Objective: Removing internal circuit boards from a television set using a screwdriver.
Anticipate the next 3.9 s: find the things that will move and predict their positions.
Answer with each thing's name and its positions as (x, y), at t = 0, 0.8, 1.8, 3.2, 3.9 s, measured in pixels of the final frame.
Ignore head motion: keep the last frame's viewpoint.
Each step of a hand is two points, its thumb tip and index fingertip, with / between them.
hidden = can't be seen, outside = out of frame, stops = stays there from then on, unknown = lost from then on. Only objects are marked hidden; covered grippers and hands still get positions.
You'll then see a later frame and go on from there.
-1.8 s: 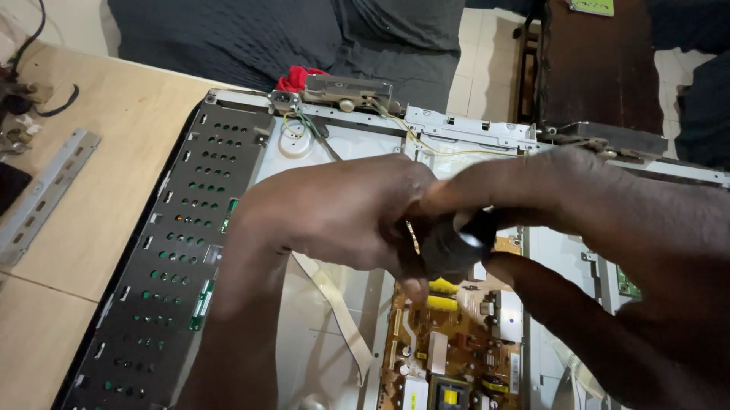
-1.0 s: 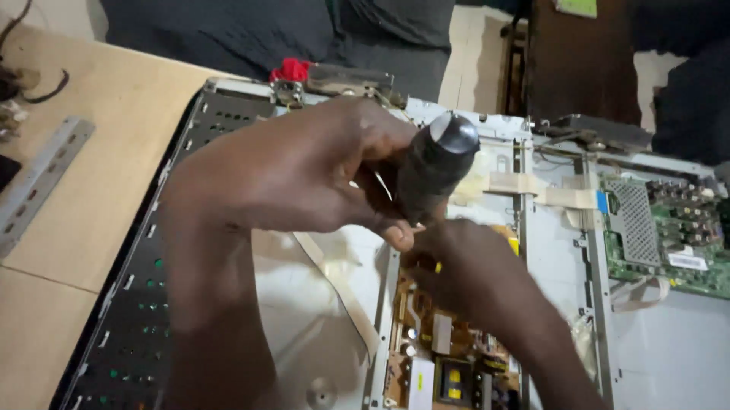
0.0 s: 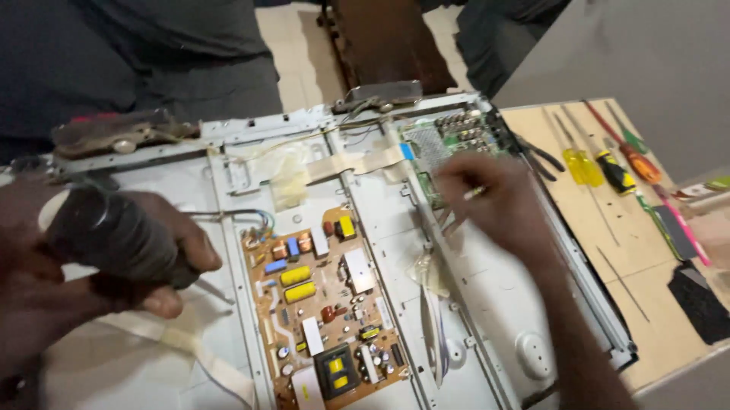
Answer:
black and yellow screwdriver with taped handle: (137, 248) (149, 253) (418, 191) (403, 187) (400, 191)
left hand: (187, 301)/(194, 262) (188, 272)/(210, 261) (401, 225)/(419, 222) (390, 214)/(411, 201) (388, 210)/(396, 214)
right hand: (447, 191)/(439, 180) (625, 202)/(623, 195) (390, 218)/(428, 188) (375, 205)/(409, 184) (383, 214)/(404, 171)

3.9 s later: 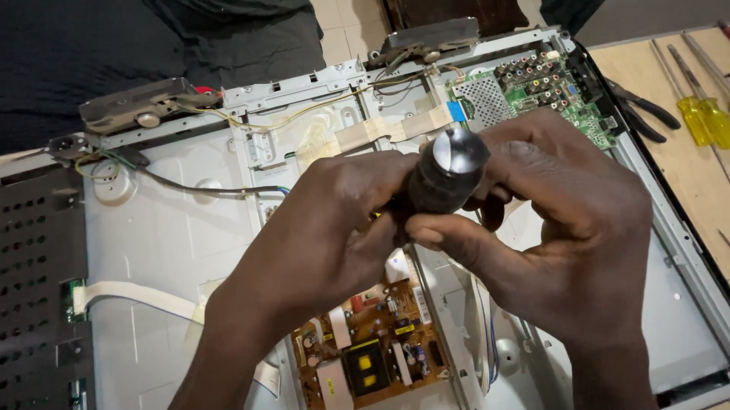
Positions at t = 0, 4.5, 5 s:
black and yellow screwdriver with taped handle: (436, 186) (432, 212) (475, 185)
left hand: (418, 212)/(429, 217) (420, 232)/(406, 232) (401, 219)/(425, 211)

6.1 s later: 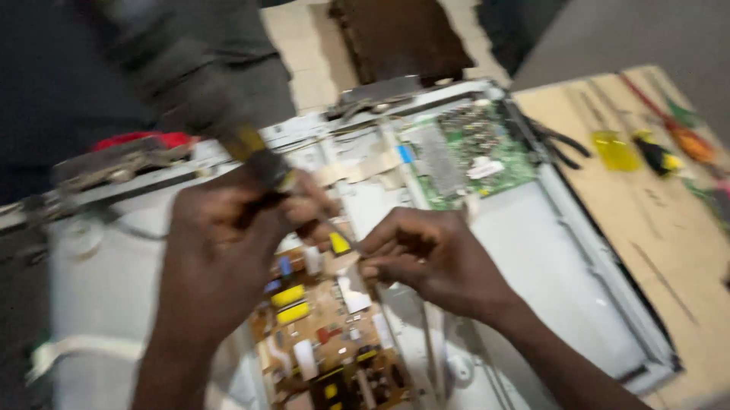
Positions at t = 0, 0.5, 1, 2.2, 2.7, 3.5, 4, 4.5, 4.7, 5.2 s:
black and yellow screwdriver with taped handle: (234, 137) (222, 153) (258, 165) (339, 140) (400, 128) (411, 133) (413, 134) (407, 140) (388, 174) (392, 176)
small dark screw: (362, 255) (688, 201) (665, 200) hidden hidden hidden hidden hidden hidden hidden
left hand: (312, 198)/(328, 206) (298, 216)/(314, 219) (318, 222)/(334, 225) (246, 185)/(269, 176) (300, 232)/(327, 208) (302, 248)/(339, 213) (300, 248)/(342, 212) (312, 219)/(340, 184) (325, 202)/(341, 164) (339, 209)/(340, 154)
right hand: (364, 269)/(368, 256) (687, 191)/(689, 188) (674, 192)/(670, 197) (353, 132)/(340, 142) (505, 78)/(484, 84) (553, 138)/(534, 137) (572, 159)/(551, 155) (580, 177)/(558, 172) (584, 183)/(562, 177) (600, 200)/(576, 193)

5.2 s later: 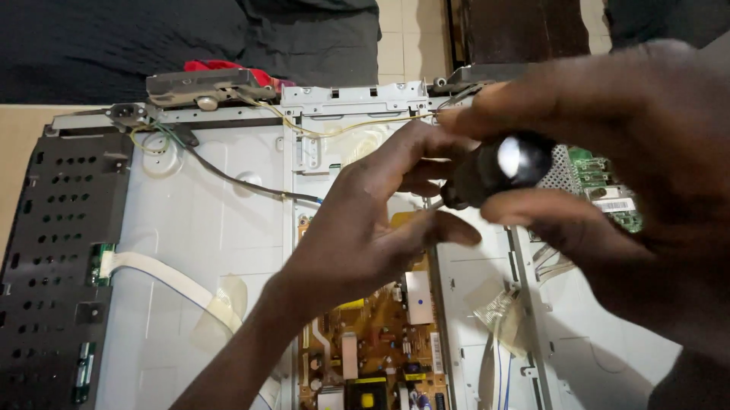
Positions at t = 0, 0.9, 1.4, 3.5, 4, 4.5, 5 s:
black and yellow screwdriver with taped handle: (481, 177) (458, 169) (470, 193) hidden (718, 290) outside outside
left hand: (480, 229)/(483, 148) (452, 211)/(444, 171) (473, 225)/(463, 170) (409, 205)/(435, 196) (482, 211)/(492, 176) (566, 274)/(574, 215) (487, 239)/(505, 173)
right hand: (723, 272)/(689, 254) (722, 321)/(688, 299) (717, 325)/(685, 302) unknown

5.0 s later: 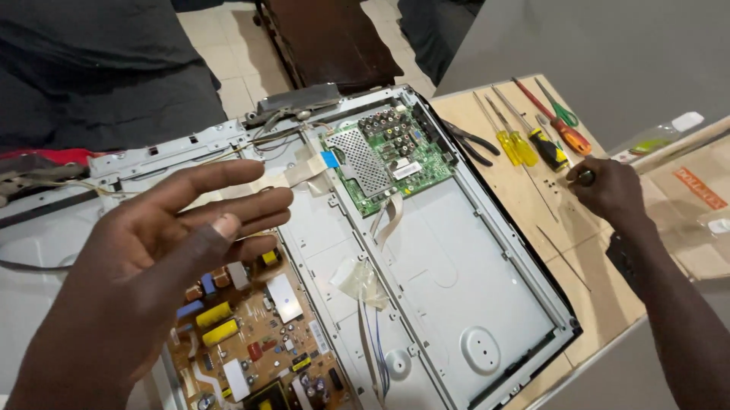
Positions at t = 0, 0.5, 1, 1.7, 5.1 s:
black and yellow screwdriver with taped handle: (586, 179) (627, 194) (484, 190) (109, 182) (36, 205)
small dark screw: hidden hidden hidden (12, 321) (36, 315)
left hand: (236, 218)/(262, 169) (149, 189)/(166, 145) (36, 182)/(64, 153) outside (63, 264)/(71, 213)
right hand: (574, 187)/(569, 177) (587, 152)/(600, 154) unknown

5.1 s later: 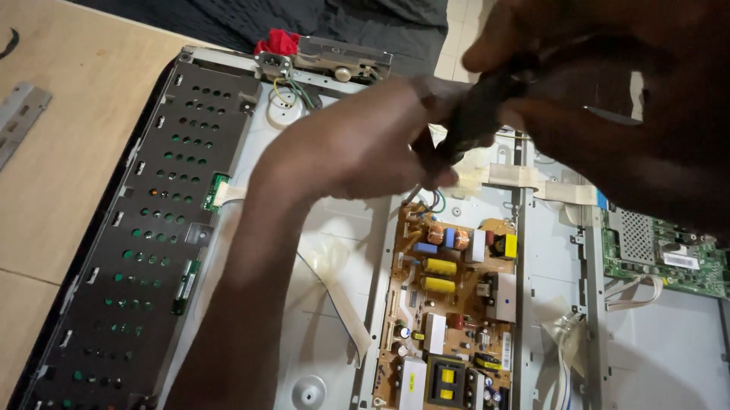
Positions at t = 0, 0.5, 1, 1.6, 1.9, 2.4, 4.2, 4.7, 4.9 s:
black and yellow screwdriver with taped handle: (470, 123) (468, 113) (504, 118) (524, 80) (539, 96) (462, 95) (684, 211) outside outside
small dark screw: (405, 205) (406, 209) (408, 215) (511, 248) (562, 275) hidden hidden hidden hidden
left hand: (453, 181)/(477, 142) (452, 198)/(453, 141) (489, 175)/(492, 163) (565, 152)/(556, 142) (574, 160)/(562, 142) (492, 139)/(483, 126) (703, 304)/(668, 284) outside outside

